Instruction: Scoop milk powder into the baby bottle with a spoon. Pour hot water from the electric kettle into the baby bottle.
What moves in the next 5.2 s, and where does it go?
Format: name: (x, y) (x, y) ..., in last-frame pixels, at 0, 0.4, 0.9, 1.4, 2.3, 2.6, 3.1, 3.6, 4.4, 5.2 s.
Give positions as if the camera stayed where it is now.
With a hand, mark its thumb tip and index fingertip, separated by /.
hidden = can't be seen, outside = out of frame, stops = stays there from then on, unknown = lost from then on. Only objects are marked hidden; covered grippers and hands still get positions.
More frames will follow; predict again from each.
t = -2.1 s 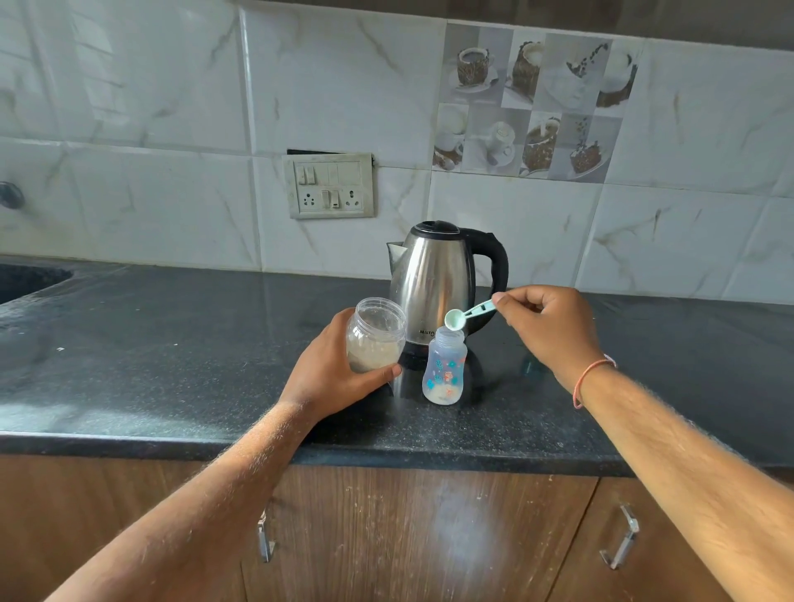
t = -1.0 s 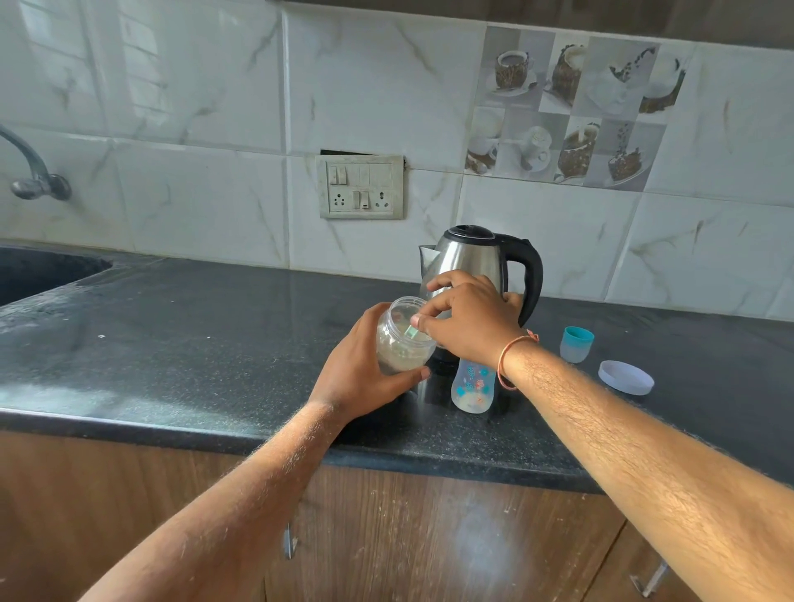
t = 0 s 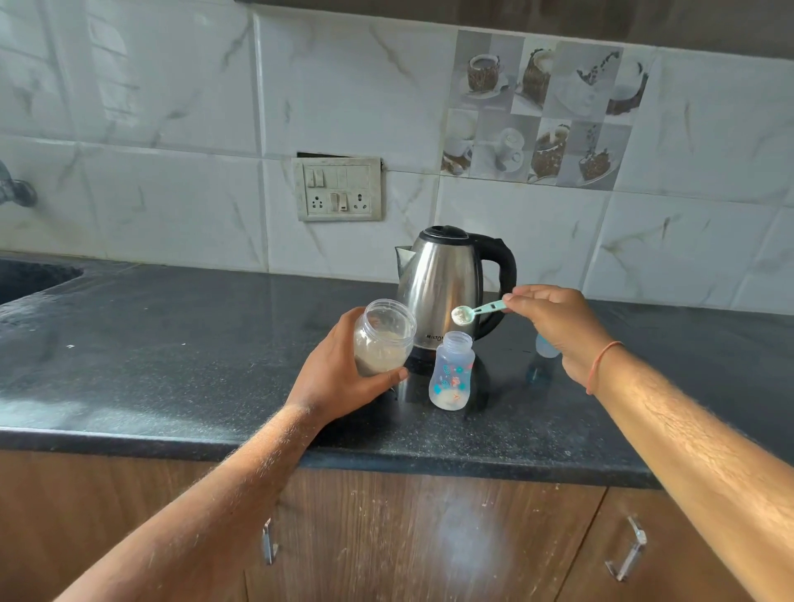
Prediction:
clear jar of milk powder: (383, 339) (386, 341) (385, 339) (385, 340) (381, 338) (358, 325) (325, 328) (294, 323) stops
small green measuring spoon: (476, 310) (476, 324) (469, 335) (473, 326) (398, 333) (373, 314) (332, 340) (305, 327) stops
printed baby bottle: (452, 372) (452, 372) (452, 372) (452, 372) (452, 372) (452, 372) (448, 372) (427, 369) (362, 345) (370, 346)
left hand: (405, 370)/(367, 308) (407, 372)/(367, 307) (405, 372)/(368, 308) (407, 371)/(367, 307) (406, 369)/(367, 306) (388, 351)/(342, 306) (357, 336)/(292, 286) (436, 384)/(422, 351) (372, 355)/(355, 342) (381, 356)/(366, 343)
right hand: (504, 294)/(500, 297) (498, 306)/(497, 316) (488, 323)/(489, 322) (495, 309)/(495, 315) (389, 312)/(417, 320) (448, 315)/(467, 295) (435, 393)/(453, 353) (413, 399)/(435, 342) (505, 299)/(512, 295) (540, 249)/(503, 289)

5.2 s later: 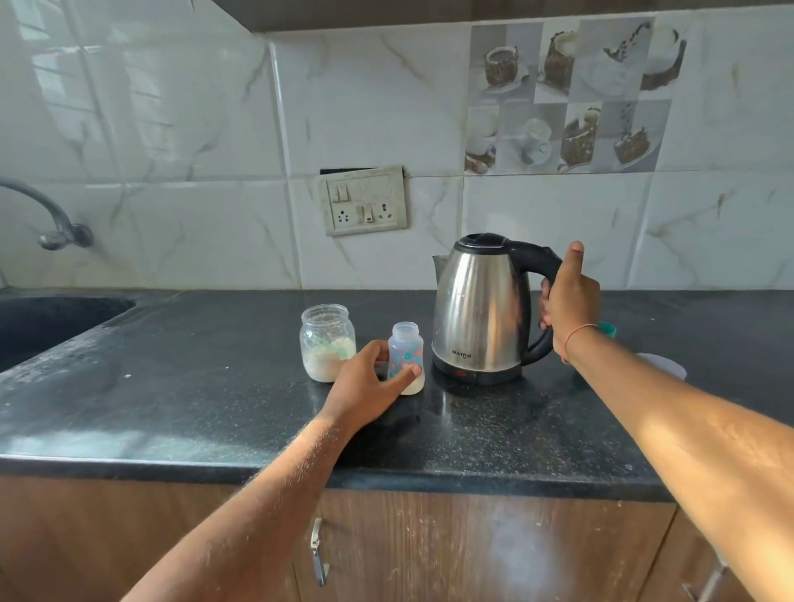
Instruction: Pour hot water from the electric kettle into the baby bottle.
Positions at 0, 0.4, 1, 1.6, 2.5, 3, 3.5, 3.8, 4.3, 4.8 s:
steel electric kettle: (481, 309) (515, 323) (521, 325) (511, 321) stops
left hand: (417, 369)/(401, 355) (416, 361)/(407, 349) (425, 361)/(416, 343) (417, 353)/(411, 334) (417, 352)/(411, 333) stops
right hand: (579, 245)/(541, 290) (613, 225)/(586, 283) (602, 214)/(592, 274) (579, 209)/(572, 266) (568, 206)/(563, 263) stops

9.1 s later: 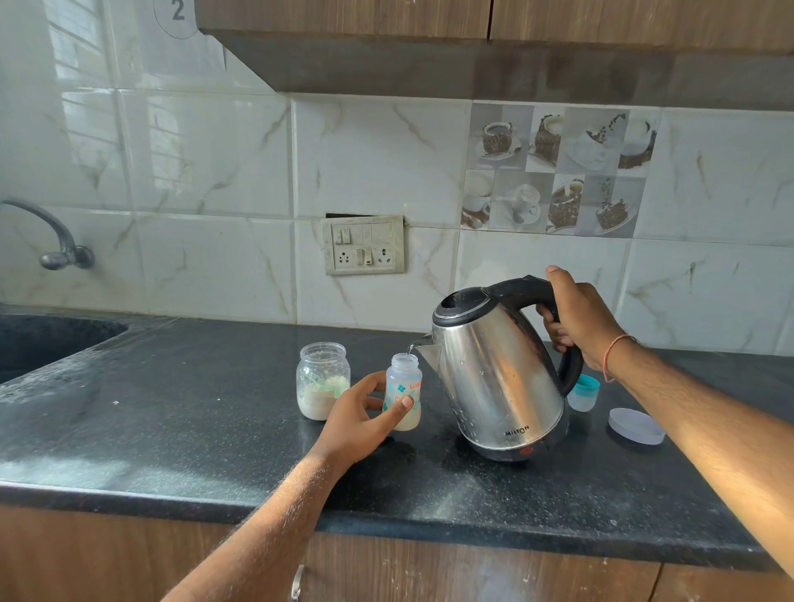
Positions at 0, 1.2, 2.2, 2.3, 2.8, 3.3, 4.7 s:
steel electric kettle: (498, 374) (495, 374) (494, 374) (495, 373) (498, 373) (504, 381) (467, 356)
right hand: (553, 270)/(547, 320) (550, 268)/(544, 318) (547, 267)/(542, 317) (548, 267)/(543, 317) (557, 274)/(552, 321) (590, 318)/(573, 351) (554, 310)/(516, 335)

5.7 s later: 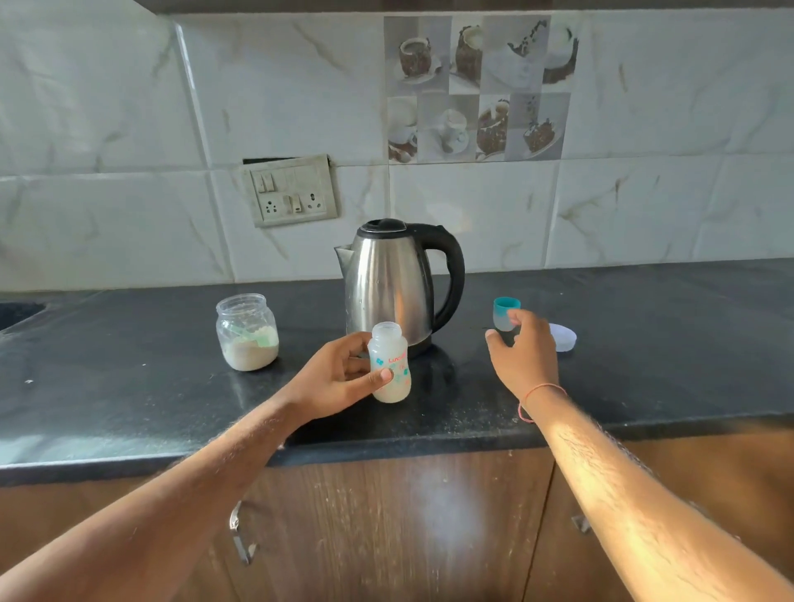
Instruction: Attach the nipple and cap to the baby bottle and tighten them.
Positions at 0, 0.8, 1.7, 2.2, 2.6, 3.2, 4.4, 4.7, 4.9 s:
bottle nipple with teal ring: (506, 305) (508, 307) (427, 323) (395, 319) (392, 325) stops
left hand: (390, 373)/(387, 344) (389, 380)/(389, 344) (392, 385)/(390, 351) (393, 383)/(392, 352) (392, 382)/(392, 352) (393, 381)/(394, 350) (392, 379)/(393, 351) (397, 376)/(398, 351) (402, 390)/(401, 366)
right hand: (491, 329)/(507, 313) (500, 305)/(527, 282) (413, 342)/(421, 287) (388, 337)/(398, 301) (386, 342)/(394, 312) (381, 347)/(401, 315) (386, 344)/(398, 307) (390, 339)/(394, 311) (392, 338)/(394, 311)

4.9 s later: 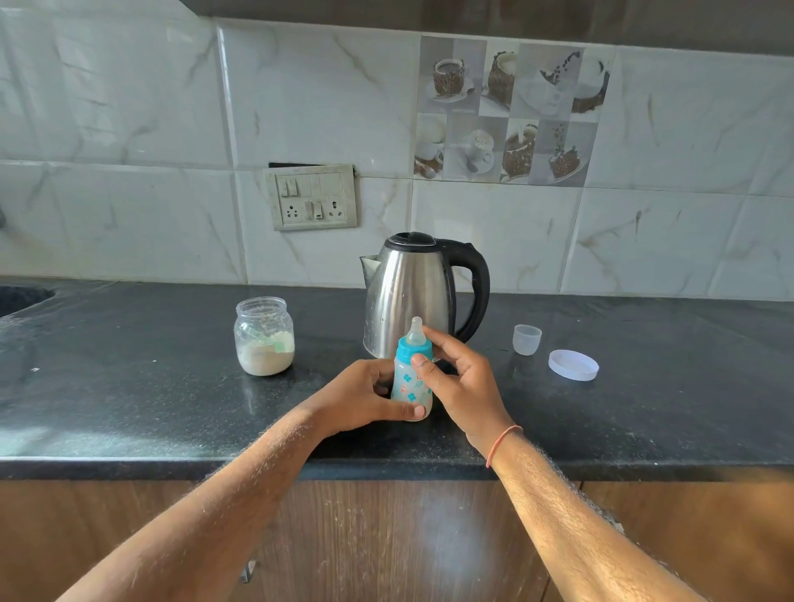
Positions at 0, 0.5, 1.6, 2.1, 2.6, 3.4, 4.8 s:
clear bottle cap: (526, 340) (526, 340) (526, 340) (526, 340) (525, 336) (451, 337) (419, 331)
left hand: (422, 409)/(421, 384) (430, 404)/(423, 378) (443, 419)/(421, 384) (439, 410)/(408, 381) (429, 412)/(419, 375) (434, 413)/(422, 377) (426, 411)/(418, 385)
right hand: (416, 354)/(419, 326) (418, 355)/(421, 326) (419, 354)/(422, 330) (459, 332)/(461, 314) (516, 342)/(541, 331) (440, 352)/(462, 319) (392, 374)/(410, 308)

